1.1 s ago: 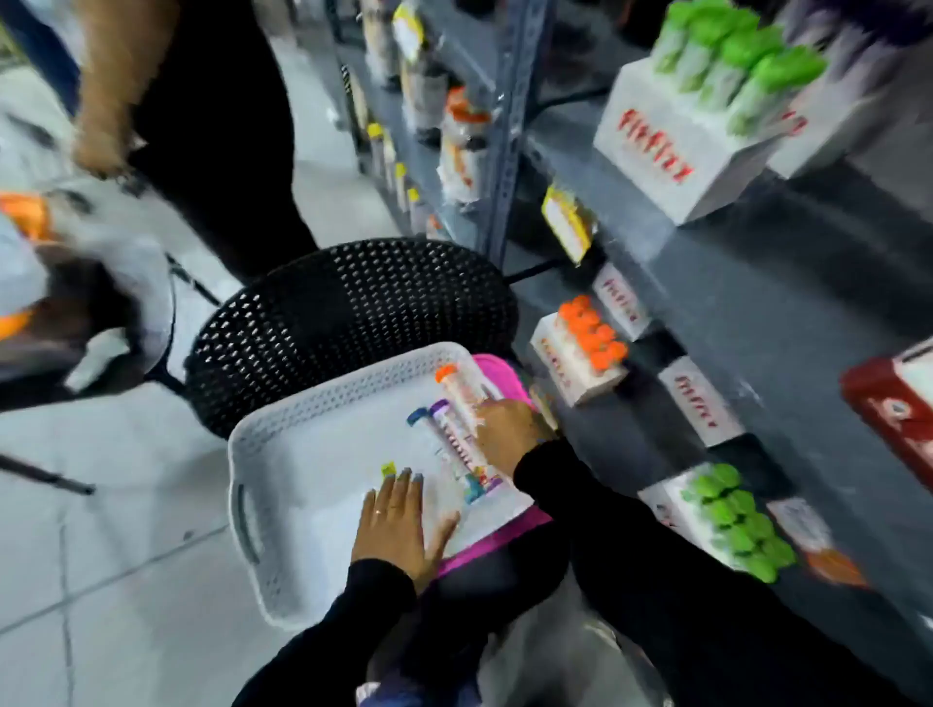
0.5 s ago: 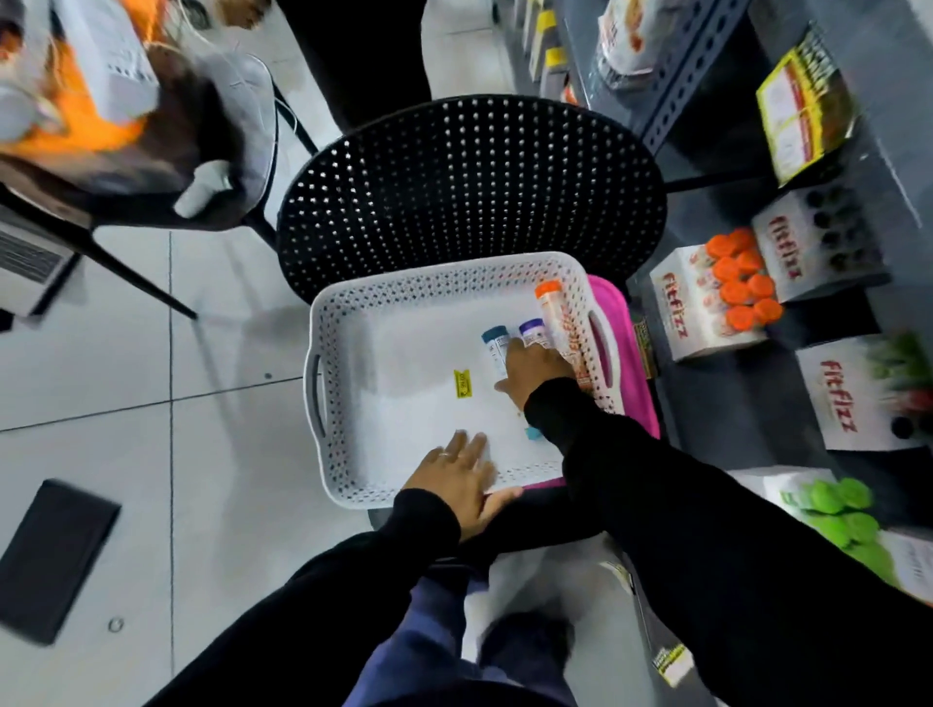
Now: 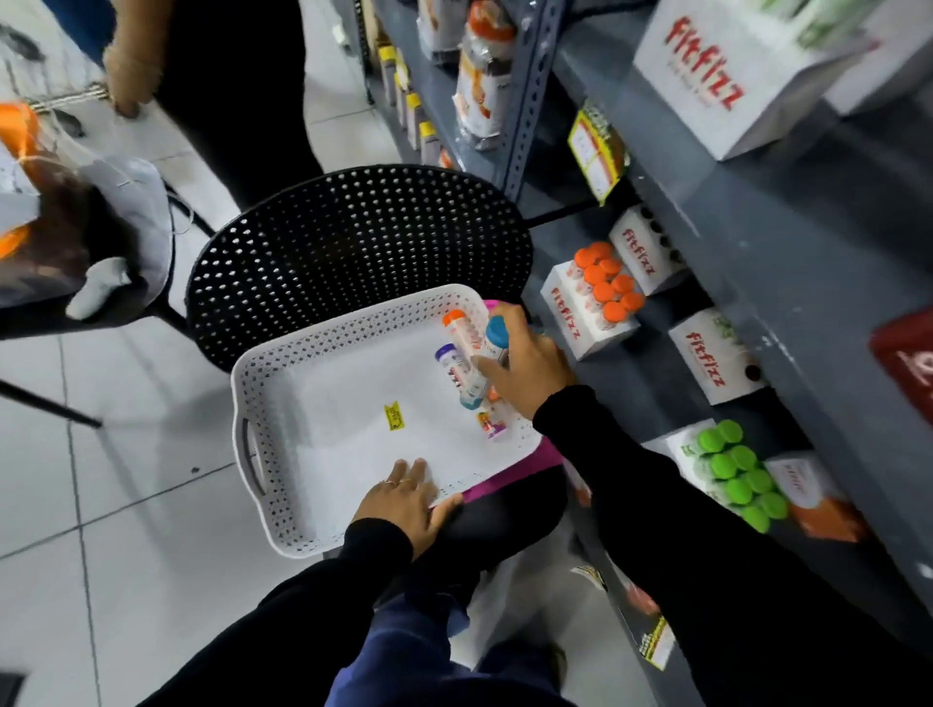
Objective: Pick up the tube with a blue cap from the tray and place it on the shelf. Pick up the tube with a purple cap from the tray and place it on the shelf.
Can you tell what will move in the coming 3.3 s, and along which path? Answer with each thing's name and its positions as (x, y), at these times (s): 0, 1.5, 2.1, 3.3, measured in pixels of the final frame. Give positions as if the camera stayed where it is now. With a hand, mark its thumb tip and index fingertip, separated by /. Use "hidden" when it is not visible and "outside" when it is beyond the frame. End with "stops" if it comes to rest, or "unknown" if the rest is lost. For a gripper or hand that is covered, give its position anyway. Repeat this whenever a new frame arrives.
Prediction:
blue-capped tube: (485, 361) outside outside hidden
left hand: (456, 494)/(434, 479) (918, 513)/(920, 431) (914, 514)/(925, 431) (435, 509)/(428, 487)
right hand: (477, 356)/(494, 310) outside outside (476, 381)/(466, 369)

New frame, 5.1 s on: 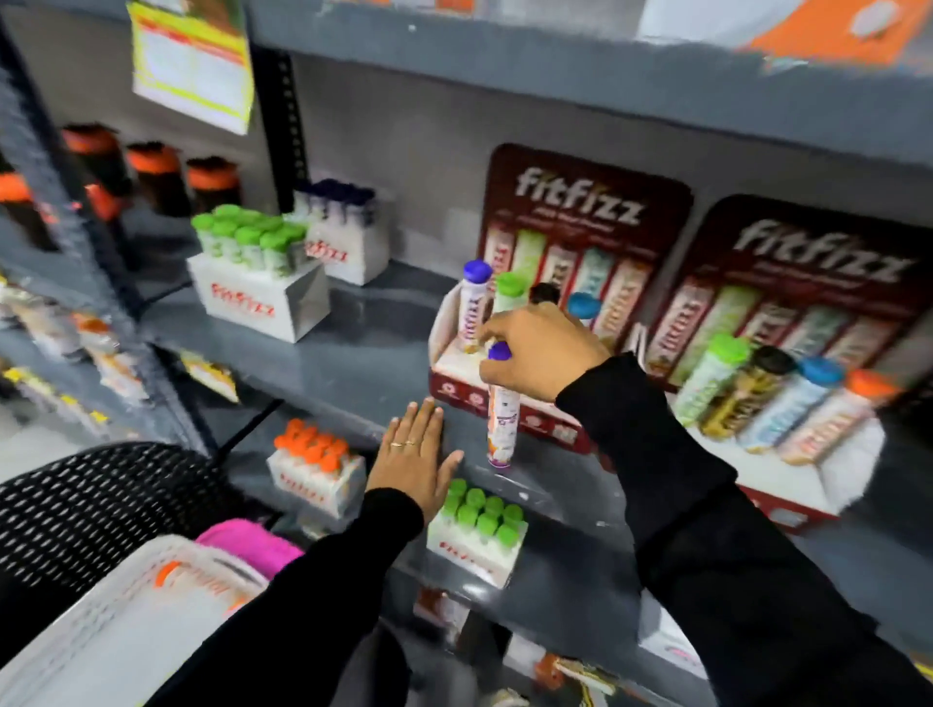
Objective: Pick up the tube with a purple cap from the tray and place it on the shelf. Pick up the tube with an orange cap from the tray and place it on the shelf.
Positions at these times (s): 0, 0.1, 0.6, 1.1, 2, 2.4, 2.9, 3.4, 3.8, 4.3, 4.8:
purple-capped tube: (501, 407) (534, 397) (624, 350) (670, 364) (664, 375) (649, 390) stops
orange-capped tube: (204, 586) (204, 586) (204, 586) (204, 586) (204, 586) (204, 586) (162, 586) (171, 629) outside (157, 705) (315, 526)
left hand: (454, 458)/(432, 420) (482, 466)/(464, 441) (494, 453)/(465, 452) (502, 456)/(471, 439) (502, 458)/(472, 437) (431, 502)/(408, 476) outside outside outside outside (280, 624)/(272, 609)
right hand: (478, 361)/(480, 351) (520, 359)/(533, 346) (644, 289)/(640, 262) (710, 333)/(691, 307) (706, 339)/(684, 339) (463, 361)/(444, 350) (199, 607)/(194, 594) (208, 634)/(196, 584) outside/(186, 683) outside/(146, 701) (289, 480)/(291, 471)

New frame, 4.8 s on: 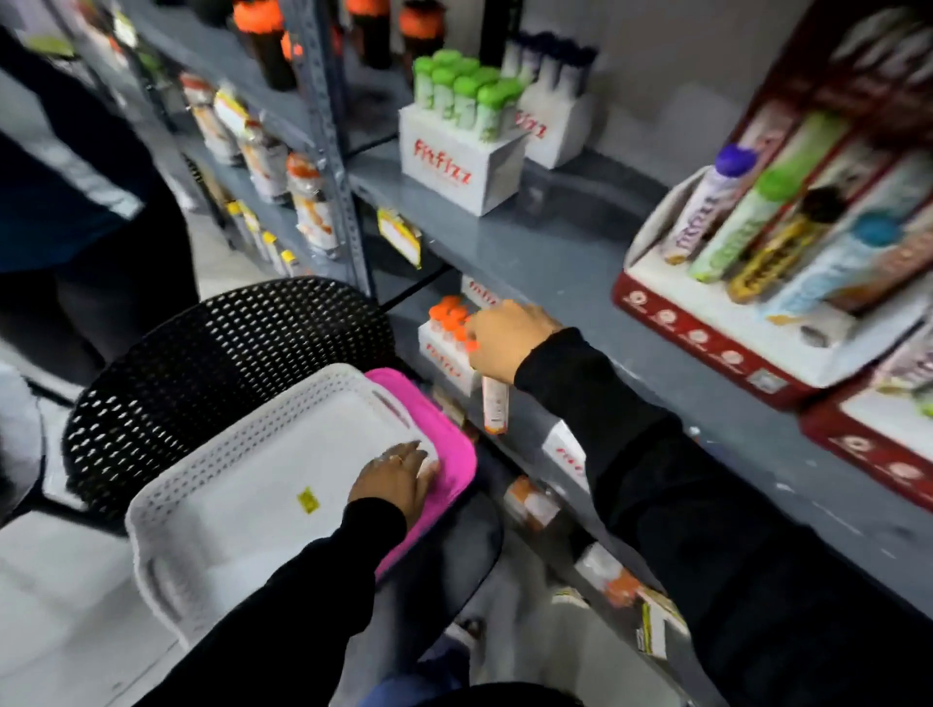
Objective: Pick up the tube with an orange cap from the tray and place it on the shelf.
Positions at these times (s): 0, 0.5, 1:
orange-capped tube: (494, 391) (801, 288) (924, 278)
left hand: (430, 462)/(422, 449) (613, 398)/(601, 363) (666, 381)/(662, 336)
right hand: (472, 344)/(470, 337) (789, 243)/(774, 241) outside

